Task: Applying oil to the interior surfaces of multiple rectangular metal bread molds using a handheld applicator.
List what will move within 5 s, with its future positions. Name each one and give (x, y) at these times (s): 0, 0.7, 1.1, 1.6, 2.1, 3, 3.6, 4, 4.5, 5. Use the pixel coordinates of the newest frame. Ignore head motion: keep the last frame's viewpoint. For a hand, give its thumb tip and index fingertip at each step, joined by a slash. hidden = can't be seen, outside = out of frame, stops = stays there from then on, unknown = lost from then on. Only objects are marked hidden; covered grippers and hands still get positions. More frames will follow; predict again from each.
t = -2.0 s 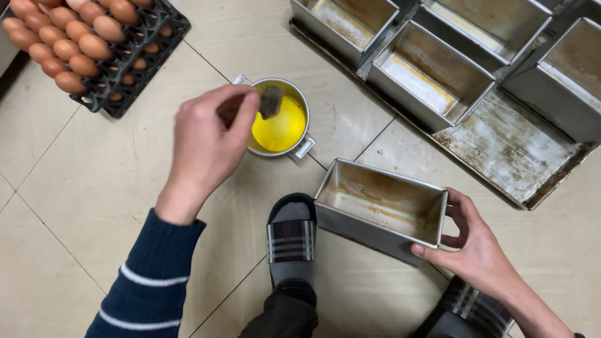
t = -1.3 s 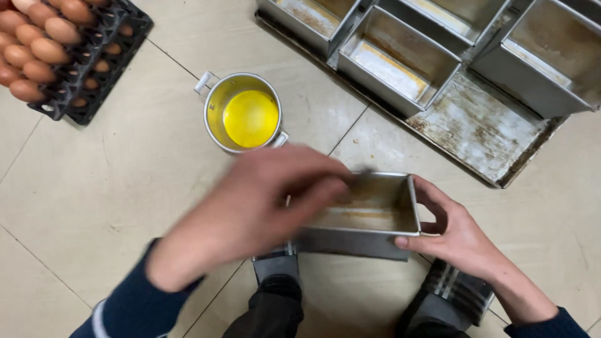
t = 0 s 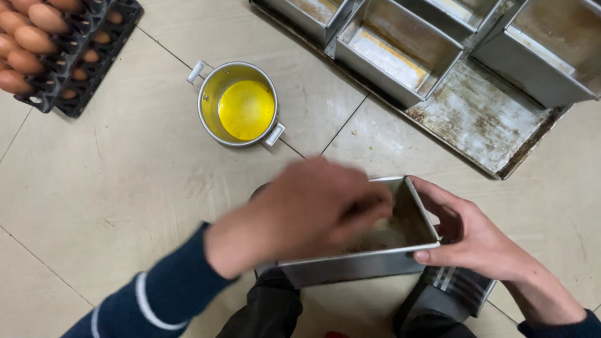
wooden-handled oil brush: (364, 204) (360, 197) (366, 181) (398, 236) (368, 180) (365, 228) (390, 238) (226, 97) (246, 112) (227, 113)
rectangular metal bread mold: (359, 237) (364, 235) (363, 239) (358, 239) (370, 242) (376, 240) (370, 238) (369, 210) (379, 184) (373, 185)
left hand: (386, 213)/(381, 214) (388, 193)/(372, 216) (404, 180)/(394, 187) (419, 236)/(407, 237) (404, 178)/(400, 181) (391, 231)/(385, 230) (417, 238)/(404, 243) (220, 82)/(226, 89) (248, 104)/(251, 106) (228, 123)/(231, 112)
right hand: (416, 258)/(410, 180) (422, 256)/(414, 178) (424, 258)/(408, 180) (433, 254)/(406, 181) (434, 258)/(407, 181) (436, 263)/(415, 180) (441, 256)/(411, 182) (425, 231)/(423, 170) (416, 212)/(434, 159) (410, 214)/(433, 156)

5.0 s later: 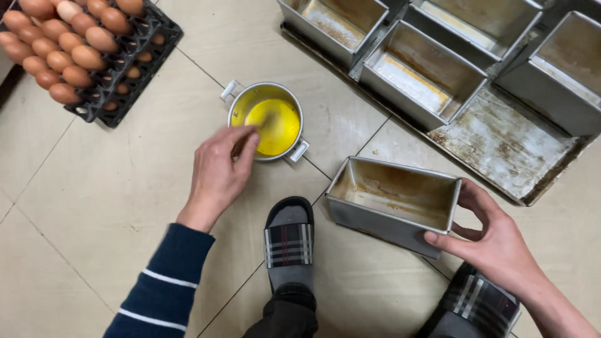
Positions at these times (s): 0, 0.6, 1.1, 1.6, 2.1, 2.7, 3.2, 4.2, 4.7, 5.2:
wooden-handled oil brush: (255, 130) (373, 208) (375, 222) (372, 193) (374, 242) (361, 239) (353, 237) (345, 201) (380, 245) (392, 203)
rectangular metal bread mold: (393, 205) (397, 214) (404, 242) (407, 246) (422, 244) (418, 251) (419, 250) (419, 256) (421, 267) (404, 265)
left hand: (256, 139)/(259, 128) (378, 223)/(384, 213) (393, 234)/(392, 231) (405, 196)/(396, 201) (398, 247)/(387, 245) (395, 270)/(380, 267) (377, 249)/(367, 245) (376, 210)/(370, 220) (408, 257)/(394, 264) (422, 206)/(402, 230)
right hand: (430, 236)/(454, 179) (427, 247)/(452, 180) (448, 275)/(452, 191) (458, 271)/(448, 193) (469, 279)/(470, 188) (459, 297)/(461, 190) (461, 286)/(459, 192) (475, 281)/(460, 199) (475, 284)/(453, 201) (459, 285)/(441, 202)

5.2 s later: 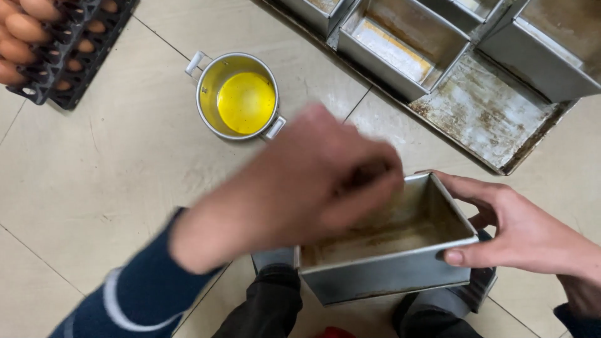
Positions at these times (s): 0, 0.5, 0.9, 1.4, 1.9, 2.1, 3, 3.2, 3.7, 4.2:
wooden-handled oil brush: (371, 175) (395, 210) (326, 125) (341, 165) (341, 166) (342, 160) (299, 112) (228, 83) (238, 99) (199, 86)
rectangular metal bread mold: (387, 239) (392, 254) (477, 185) (502, 111) (496, 117) (507, 114) stops
rectangular metal bread mold: (549, 43) (549, 43) (549, 43) (549, 43) (549, 43) (549, 43) outside outside (378, 174) (378, 172)
left hand: (403, 176)/(383, 204) (429, 217)/(416, 230) (342, 111)/(340, 132) (337, 166)/(342, 158) (336, 171)/(345, 161) (337, 165)/(345, 156) (289, 127)/(298, 109) (227, 86)/(227, 79) (237, 92)/(240, 90) (196, 82)/(203, 78)
right hand: (441, 255)/(424, 174) (439, 263)/(411, 181) (536, 224)/(548, 145) (507, 172)/(573, 100) (500, 177)/(553, 109) (519, 177)/(568, 103) (588, 81)/outside outside (392, 215)/(449, 169) (386, 213)/(442, 168)

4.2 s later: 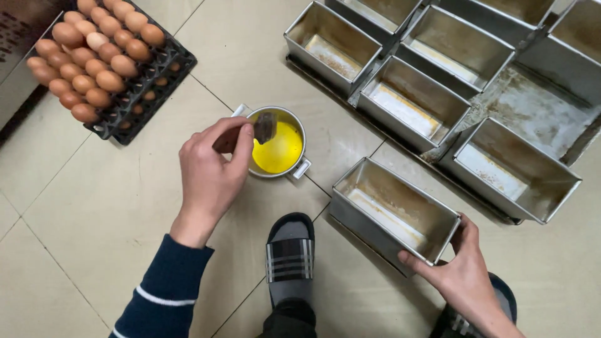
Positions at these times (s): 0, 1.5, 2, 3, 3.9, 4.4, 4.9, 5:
wooden-handled oil brush: (249, 132) (391, 232) (391, 233) (397, 249) (358, 205) (380, 232) (374, 210) (364, 197)
rectangular metal bread mold: (394, 214) (378, 216) (376, 219) (382, 219) (387, 216) (390, 219) stops
left hand: (248, 129)/(252, 126) (407, 228)/(404, 235) (406, 230)/(404, 233) (412, 249)/(408, 254) (363, 227)/(363, 229) (393, 242)/(397, 233) (375, 243)/(381, 233) (364, 217)/(372, 209)
right hand: (403, 254)/(455, 214) (382, 278)/(441, 224) (384, 284)/(443, 224) (393, 281)/(453, 226) (396, 284)/(463, 225) (397, 285)/(468, 229) (395, 286)/(461, 230) (393, 289)/(463, 232)

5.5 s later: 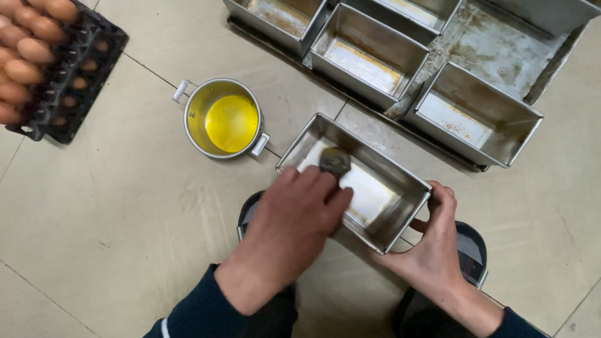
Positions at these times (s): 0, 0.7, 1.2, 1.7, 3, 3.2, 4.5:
wooden-handled oil brush: (334, 176) (334, 193) (331, 179) (333, 192) (352, 209) (338, 194) (329, 189)
left hand: (323, 215)/(342, 197) (345, 205)/(345, 202) (342, 197)/(342, 194) (347, 208)/(347, 211) (367, 202)/(364, 209) (348, 180)/(346, 187) (343, 188)/(351, 183)

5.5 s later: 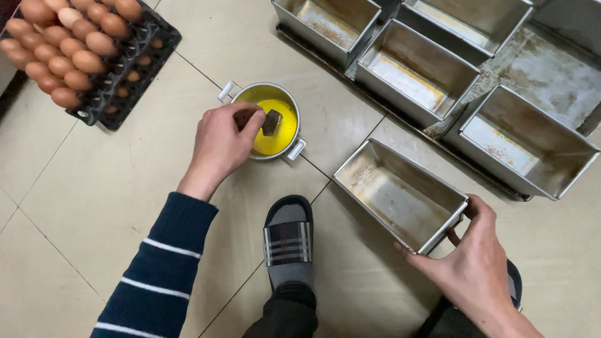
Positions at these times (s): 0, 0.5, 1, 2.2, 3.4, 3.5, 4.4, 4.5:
wooden-handled oil brush: (260, 120) (230, 105) (291, 144) (361, 207) (344, 196) (366, 216) (373, 227) hidden
rectangular metal bread mold: (400, 195) (401, 196) (392, 200) (391, 229) (400, 220) (392, 221) (390, 223) (384, 224)
left hand: (260, 114)/(263, 112) (227, 101)/(233, 101) (287, 136)/(296, 139) (340, 231)/(365, 229) (357, 184)/(351, 196) (380, 210)/(364, 224) (387, 226)/(373, 225) (374, 231)/(366, 227)
right hand: (397, 250)/(470, 196) (399, 252)/(471, 197) (401, 259)/(461, 192) (408, 294)/(436, 195) (408, 287)/(461, 185) (402, 288)/(445, 187) (408, 295)/(430, 195) (410, 295)/(421, 198)

